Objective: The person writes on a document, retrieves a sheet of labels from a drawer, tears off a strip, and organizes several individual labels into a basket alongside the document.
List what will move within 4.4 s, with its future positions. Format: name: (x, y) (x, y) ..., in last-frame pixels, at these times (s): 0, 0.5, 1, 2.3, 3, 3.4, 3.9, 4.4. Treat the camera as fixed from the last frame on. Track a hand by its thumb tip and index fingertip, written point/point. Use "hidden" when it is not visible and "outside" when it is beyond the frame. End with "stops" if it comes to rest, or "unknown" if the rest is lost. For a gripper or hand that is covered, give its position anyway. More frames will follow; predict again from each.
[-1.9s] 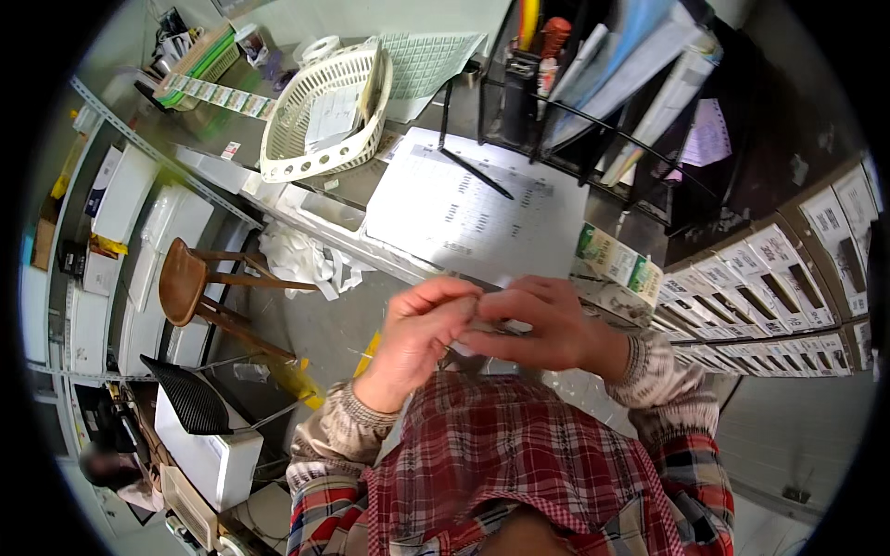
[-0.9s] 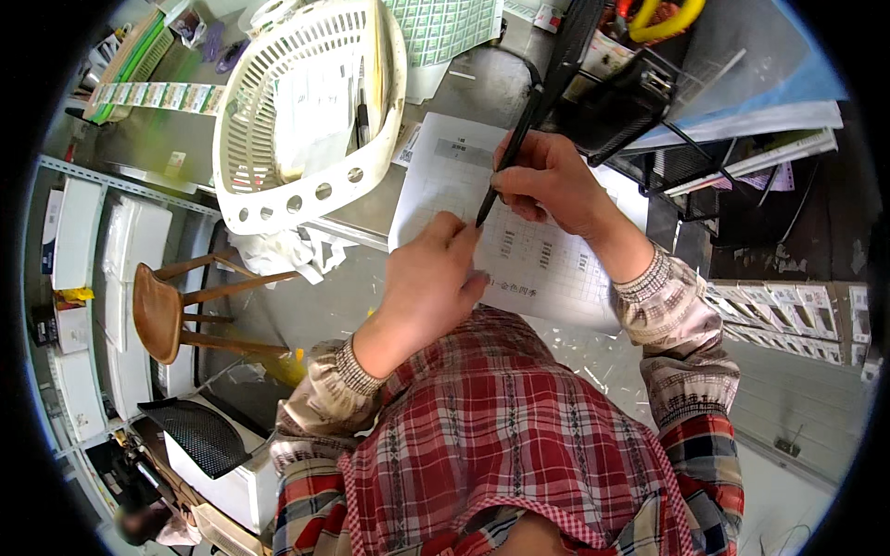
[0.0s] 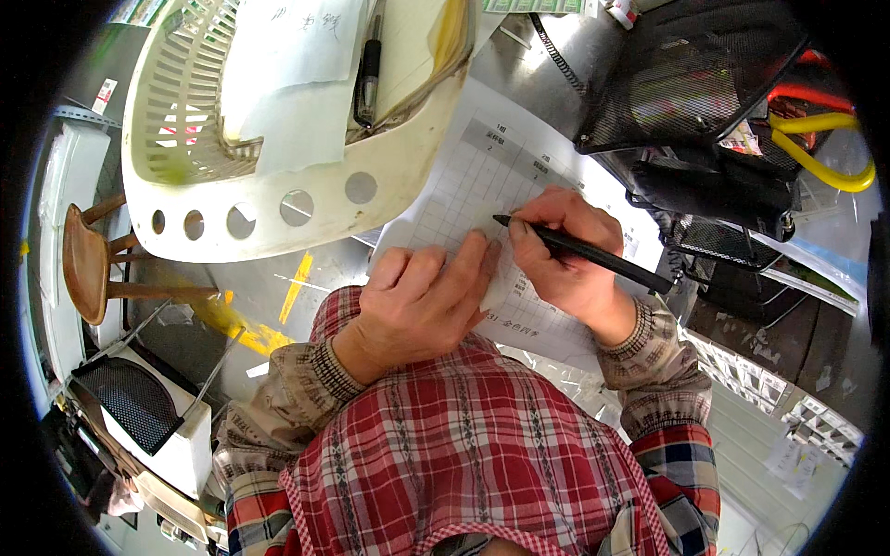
black pen: (581, 250) (573, 261) (579, 257) (573, 268) (645, 151) (562, 178) (520, 168) (507, 160)
left hand: (467, 301)/(483, 255) (468, 304)/(484, 261) (467, 307)/(482, 261) (467, 302)/(480, 259) (268, 127)/(287, 46) unknown
right hand: (520, 222)/(529, 219) (508, 230)/(520, 230) (517, 223)/(527, 225) (510, 244)/(524, 247) (578, 190)/(597, 215) (543, 205)/(561, 195) (520, 206)/(542, 190) (512, 206)/(526, 177)

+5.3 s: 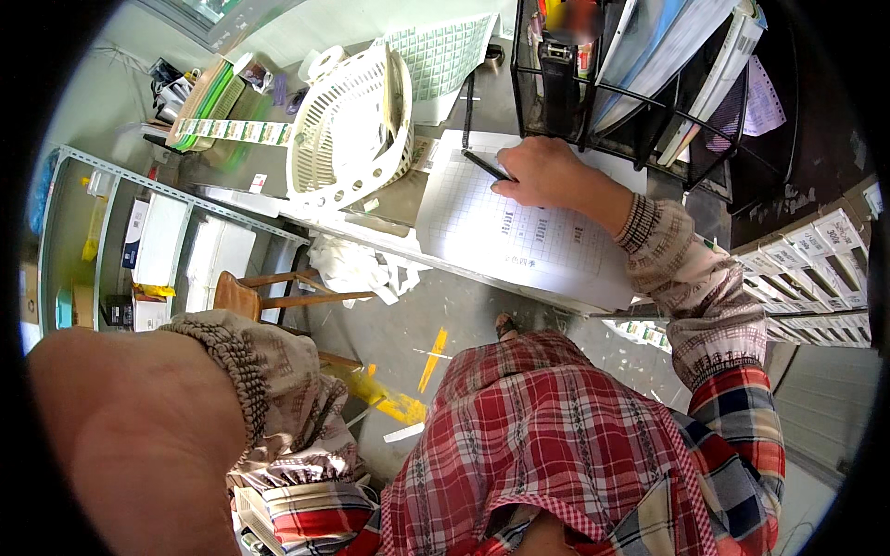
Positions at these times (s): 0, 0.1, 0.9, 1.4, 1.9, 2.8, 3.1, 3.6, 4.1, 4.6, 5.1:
black pen: (488, 167) (489, 166) (517, 190) stops
right hand: (501, 188)/(520, 173) (502, 187)/(520, 173) (714, 469)/(708, 462) unknown

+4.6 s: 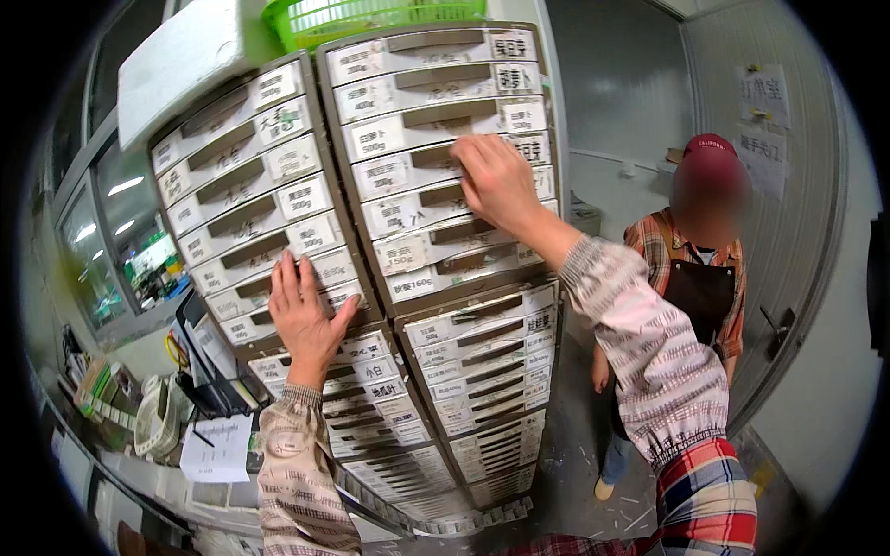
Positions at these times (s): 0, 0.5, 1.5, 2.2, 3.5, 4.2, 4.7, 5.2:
large sheet of green labels: hidden hidden (443, 162) (454, 166) hidden (626, 321) (610, 496) (616, 481)
white drawer labeled 黄豆芽 200g: (448, 163) (451, 174) (501, 213) (531, 241) (497, 202) stops
left hand: (352, 296)/(305, 259) (332, 287)/(297, 251) (332, 246)/(353, 199) (345, 255)/(339, 232) (371, 174)/(281, 134) (521, 429)/(494, 384) (518, 515)/(513, 494) (527, 516)/(517, 495)
right hand: (467, 173)/(462, 162) (493, 158)/(491, 149) (532, 139)/(518, 134) (543, 128)/(531, 120) unknown

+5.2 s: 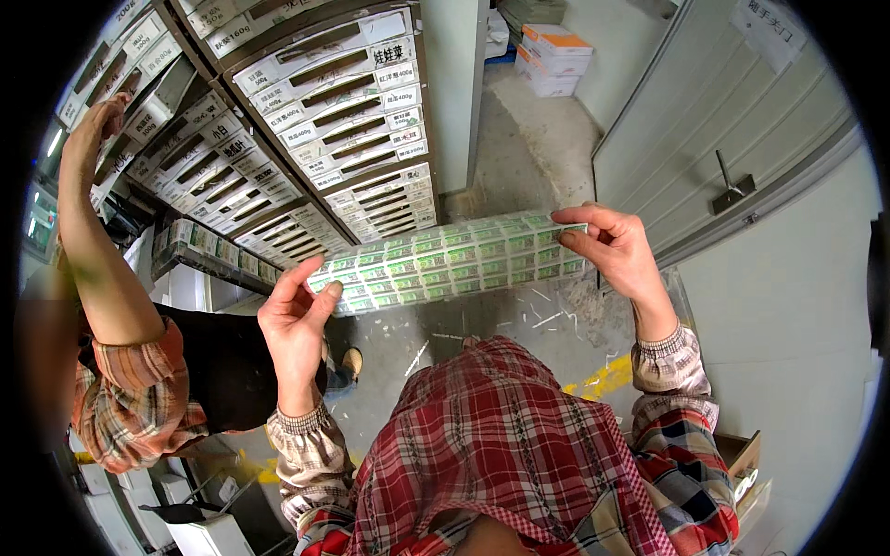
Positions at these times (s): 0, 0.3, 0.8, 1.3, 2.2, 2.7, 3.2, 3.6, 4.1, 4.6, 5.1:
large sheet of green labels: (448, 261) (462, 279) (477, 253) (386, 251) (419, 280) (419, 267) (422, 237) (361, 213) (263, 249) (183, 238) (177, 290)
left hand: (334, 288)/(321, 259) (366, 300)/(356, 282) (372, 307)/(364, 313) (381, 273)/(387, 273) (378, 222)/(380, 217) (367, 182)/(373, 192) (328, 171)/(343, 172) (283, 104)/(289, 113) (188, 67)/(200, 73) (118, 124)/(127, 129) (137, 178)/(143, 179)
right hand: (563, 239)/(557, 220) (549, 229)/(545, 218) (528, 175)/(524, 170) (438, 204)/(433, 172) (444, 213)/(425, 191) (393, 186)/(431, 158) (434, 141)/(424, 118) (386, 97)/(388, 85) (441, 172)/(403, 138) (554, 237)/(590, 209) (549, 226)/(558, 187)

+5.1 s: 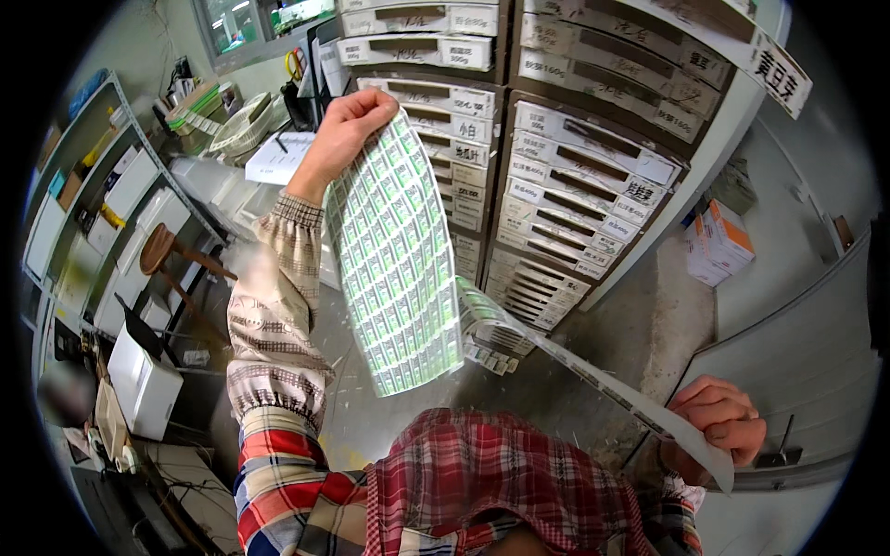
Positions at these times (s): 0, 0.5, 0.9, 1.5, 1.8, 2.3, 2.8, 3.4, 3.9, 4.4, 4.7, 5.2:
large sheet of green labels: (396, 264) (370, 380) (431, 367) (450, 349) (366, 365) (365, 387) (390, 383) (383, 361) (371, 368) (361, 361) (447, 366) (513, 282)
strip of green labels: hidden hidden hidden hidden hidden hidden hidden hidden hidden hidden (352, 341) (350, 266)
left hand: (391, 107)/(393, 113) (378, 464)/(369, 445) (390, 388)/(414, 393) (392, 346)/(406, 344) (347, 364)/(359, 364) (349, 376)/(357, 371) (384, 368)/(391, 369) (380, 358)/(387, 355) (355, 337)/(363, 334) (347, 315)/(357, 323) (357, 300)/(365, 289) (328, 192)/(340, 195)
right hand: (699, 452)/(714, 429) (511, 331)/(510, 323) (455, 333)/(461, 331) (569, 313)/(571, 308) (462, 334)/(454, 301) (389, 378)/(396, 365) (406, 375)/(413, 366) (413, 363)/(412, 350) (379, 331)/(375, 319) (377, 338)/(379, 330) (394, 312)/(394, 301) (633, 236)/(630, 223)

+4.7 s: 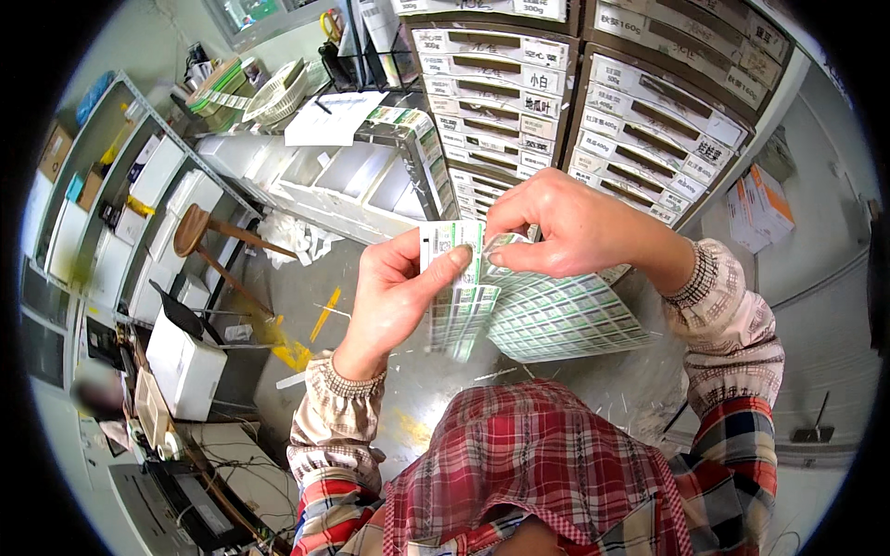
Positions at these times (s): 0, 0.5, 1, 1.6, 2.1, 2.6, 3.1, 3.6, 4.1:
large sheet of green labels: (563, 317) (644, 225) hidden hidden hidden hidden hidden hidden hidden
strip of green labels: (456, 295) (454, 211) (561, 209) (547, 243) (522, 267) (466, 276) (399, 284) (305, 266) (250, 176)
left hand: (462, 249)/(469, 237) (426, 129)/(437, 134) (553, 130)/(560, 136) (561, 182)/(569, 177) (532, 213)/(538, 213) (469, 231)/(476, 234) (404, 244)/(414, 242) (287, 237)/(295, 243) (224, 168)/(232, 174)
right hand: (505, 260)/(501, 249) (739, 189)/(736, 176) unknown

